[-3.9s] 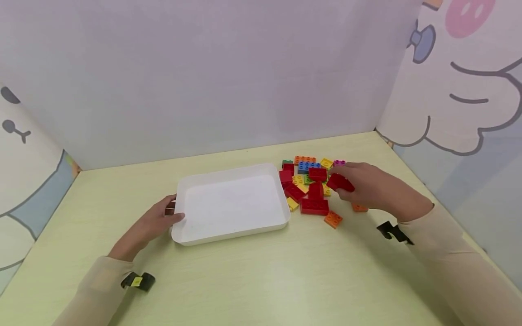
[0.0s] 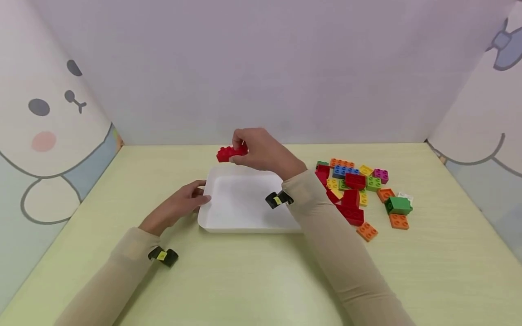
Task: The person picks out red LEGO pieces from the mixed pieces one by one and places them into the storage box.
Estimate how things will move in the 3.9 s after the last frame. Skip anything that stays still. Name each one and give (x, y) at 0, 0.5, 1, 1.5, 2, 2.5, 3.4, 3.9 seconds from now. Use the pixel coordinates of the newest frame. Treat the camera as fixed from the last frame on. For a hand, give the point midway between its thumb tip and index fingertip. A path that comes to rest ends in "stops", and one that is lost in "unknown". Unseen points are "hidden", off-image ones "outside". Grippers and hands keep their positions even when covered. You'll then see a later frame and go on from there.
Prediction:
red 2x4 LEGO brick: (232, 153) (228, 171) (231, 183) stops
right hand: (241, 156) (240, 173) (244, 184) (245, 187) (245, 187) (237, 178) (281, 170) (307, 191)

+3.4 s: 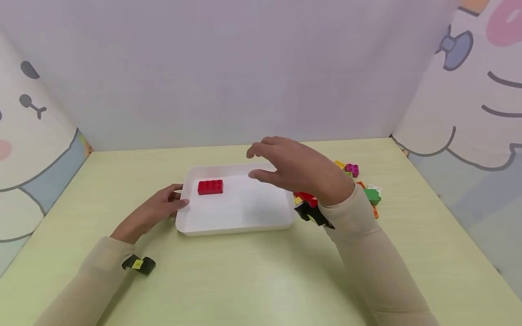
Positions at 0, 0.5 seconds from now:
right hand: (257, 170) (284, 188)

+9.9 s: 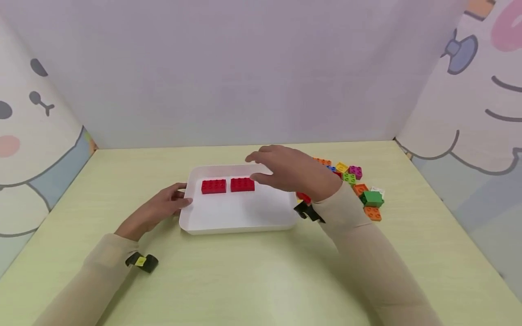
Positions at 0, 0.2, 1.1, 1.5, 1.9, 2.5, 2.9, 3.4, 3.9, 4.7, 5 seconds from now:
red curved LEGO piece: hidden (306, 195) (306, 195) (305, 193) (305, 191) (306, 190) (317, 172) (316, 167) (318, 157) (311, 160) (307, 159)
right hand: (257, 173) (278, 172) (310, 176) (310, 192) (309, 196) (309, 195) (316, 175) (315, 169) (316, 159) (310, 164) (307, 165)

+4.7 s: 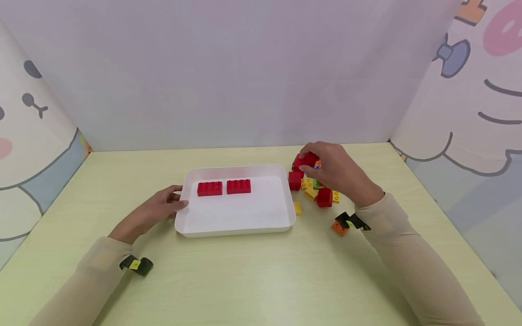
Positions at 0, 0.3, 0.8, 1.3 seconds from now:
red curved LEGO piece: (308, 161) (303, 161) (267, 153) (245, 143)
right hand: (306, 166) (303, 167) (270, 160) (249, 149)

